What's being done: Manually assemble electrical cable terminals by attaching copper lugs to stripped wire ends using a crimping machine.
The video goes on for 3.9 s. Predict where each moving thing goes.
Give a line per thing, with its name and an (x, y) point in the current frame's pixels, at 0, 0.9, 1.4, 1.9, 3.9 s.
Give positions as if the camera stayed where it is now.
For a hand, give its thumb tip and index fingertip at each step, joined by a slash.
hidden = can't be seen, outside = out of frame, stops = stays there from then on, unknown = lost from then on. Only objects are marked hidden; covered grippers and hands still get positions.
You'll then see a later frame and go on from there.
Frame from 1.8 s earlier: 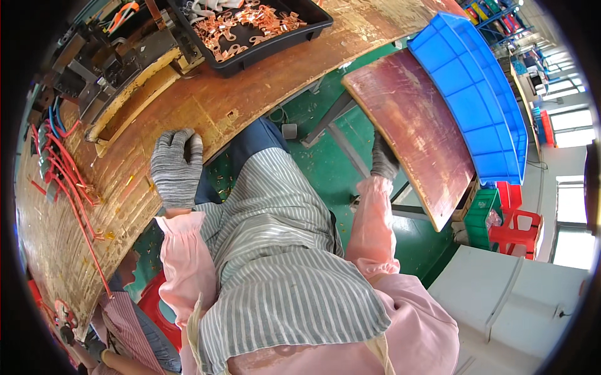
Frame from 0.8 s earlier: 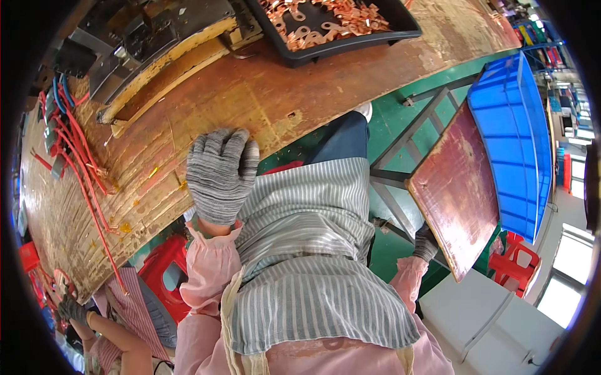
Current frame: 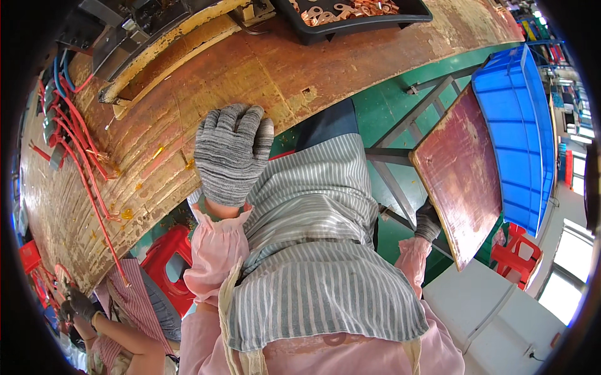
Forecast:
small maroon-topped wooden table: (462, 171) (466, 169) (467, 167) (468, 170) (453, 182)
right hand: (428, 198)/(438, 193) (429, 194)/(439, 189) (429, 193)/(440, 187) (428, 194)/(438, 188) (397, 197)/(384, 200)

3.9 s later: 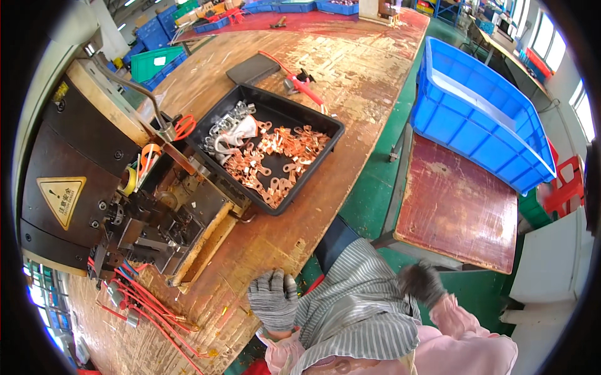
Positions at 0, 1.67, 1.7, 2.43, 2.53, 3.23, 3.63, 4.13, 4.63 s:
small maroon-topped wooden table: (460, 197) (460, 197) (460, 197) (460, 197) (460, 197) (460, 197) (443, 248) (433, 227) (369, 249)
large blue plastic bin: (479, 117) (479, 117) (479, 117) (479, 117) (479, 117) (479, 117) (479, 117) (457, 163) (423, 187)
red cable assembly with metal ring core: hidden (522, 256) (517, 269) (301, 352) (262, 356) (212, 351) (213, 351) (211, 357) (209, 346)
left hand: (282, 282)/(274, 277) (462, 303)/(454, 202) (468, 311)/(463, 205) (318, 349)/(272, 342) (287, 361)/(244, 341) (234, 333)/(214, 334) (232, 322)/(215, 327) (224, 317)/(209, 328) (232, 353)/(200, 342)
right hand: (407, 264)/(400, 271) (506, 258)/(518, 229) (495, 264)/(509, 235) (419, 180)/(430, 170) (429, 105)/(441, 85) (427, 254)/(442, 236) (438, 246)/(424, 250) (419, 220)/(416, 219) (354, 254)/(345, 255)

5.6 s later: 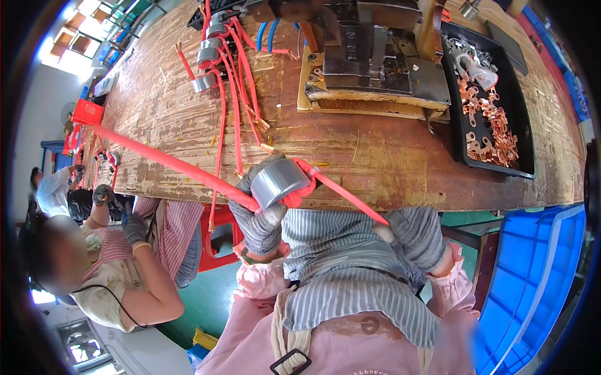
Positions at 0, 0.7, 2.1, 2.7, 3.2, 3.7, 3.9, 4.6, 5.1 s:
red cable assembly with metal ring core: (282, 183) (303, 137) (308, 134) (308, 134) (308, 134) (308, 134) (308, 134) (308, 134) hidden
left hand: (282, 205)/(261, 165) (291, 183)/(280, 162) (336, 193)/(323, 163) (340, 195)/(325, 160) (341, 192)/(323, 160) (336, 186)/(322, 162) (340, 186)/(327, 157) (341, 192)/(343, 169) (230, 289)/(229, 280)
right hand: (374, 233)/(391, 228) (369, 169)/(375, 173) (434, 175)/(435, 183) (433, 186)/(433, 190) (438, 168)/(440, 168) (437, 166)/(442, 170) (438, 165)/(442, 168) (443, 178)/(447, 180) (191, 250)/(205, 250)

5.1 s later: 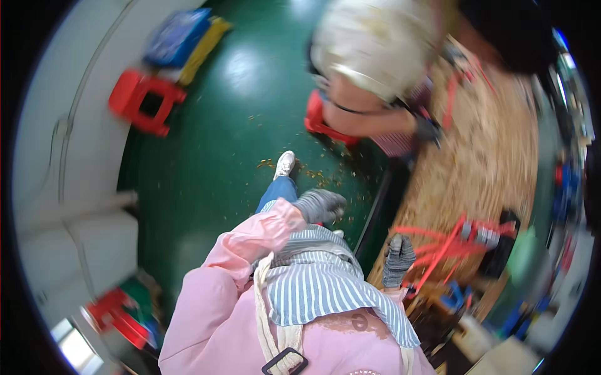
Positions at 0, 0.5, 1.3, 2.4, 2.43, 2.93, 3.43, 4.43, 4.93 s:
blue plastic bag of silver lugs: hidden hidden hidden (173, 21) (173, 20) (172, 32) (143, 54) (200, 196) (291, 221)
left hand: (340, 213)/(343, 205) (240, 253)/(244, 254) (173, 64)/(172, 66) (169, 25)/(170, 28) (170, 23)/(169, 27) (163, 34)/(166, 39) (139, 50)/(148, 55) (142, 198)/(164, 197) (243, 220)/(260, 214)
right hand: (396, 237)/(390, 242) (217, 156)/(225, 155) (191, 10)/(196, 12) (168, 39)/(169, 43) (168, 40)/(169, 44) (185, 45)/(187, 47) (164, 120)/(166, 112) (207, 221)/(218, 208) (297, 236)/(307, 221)

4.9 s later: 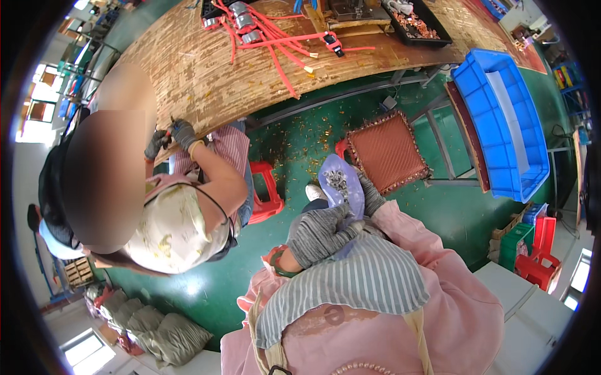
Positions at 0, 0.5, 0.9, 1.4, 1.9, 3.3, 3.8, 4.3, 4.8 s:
blue plastic bag of silver lugs: (341, 187) (320, 129) (334, 54) (367, 51) (419, 81) (432, 66) (413, 56) (411, 52) (409, 49)
left hand: (356, 229)/(345, 218) (328, 161)/(322, 154) (351, 63)/(350, 61) (385, 57)/(385, 51) (429, 90)/(427, 86) (402, 69)/(393, 61) (401, 56)/(399, 51) stops
right hand: (353, 171)/(338, 170) (339, 115)/(324, 118) (342, 54)/(328, 58) (368, 51)/(358, 55) (397, 41)/(387, 37) (428, 90)/(435, 79) (434, 76)/(435, 69) (432, 76)/(436, 62) (435, 70)/(439, 59)

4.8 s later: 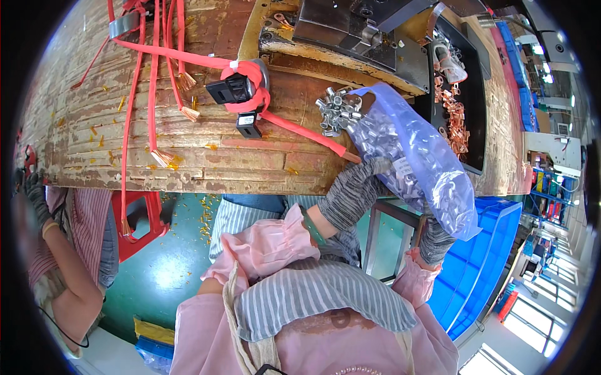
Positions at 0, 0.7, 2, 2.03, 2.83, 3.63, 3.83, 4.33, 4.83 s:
blue plastic bag of silver lugs: (413, 159) (409, 156) (408, 158) (408, 158) (422, 166) (426, 178) (442, 205) (439, 245) (465, 234)
left hand: (383, 177)/(390, 162) (376, 184)/(385, 157) (390, 167)/(392, 146) (389, 164)/(392, 143) (399, 175)/(412, 148) (434, 204)/(422, 152) (440, 243)/(446, 177) (424, 241)/(425, 227) (415, 239)/(429, 196)
right hand: (426, 208)/(445, 198) (420, 196)/(443, 188) (421, 206)/(437, 195) (421, 208)/(436, 196) (426, 208)/(443, 201) (428, 223)/(423, 197) (419, 239)/(408, 209) (410, 271)/(418, 224) (475, 251)/(483, 239)

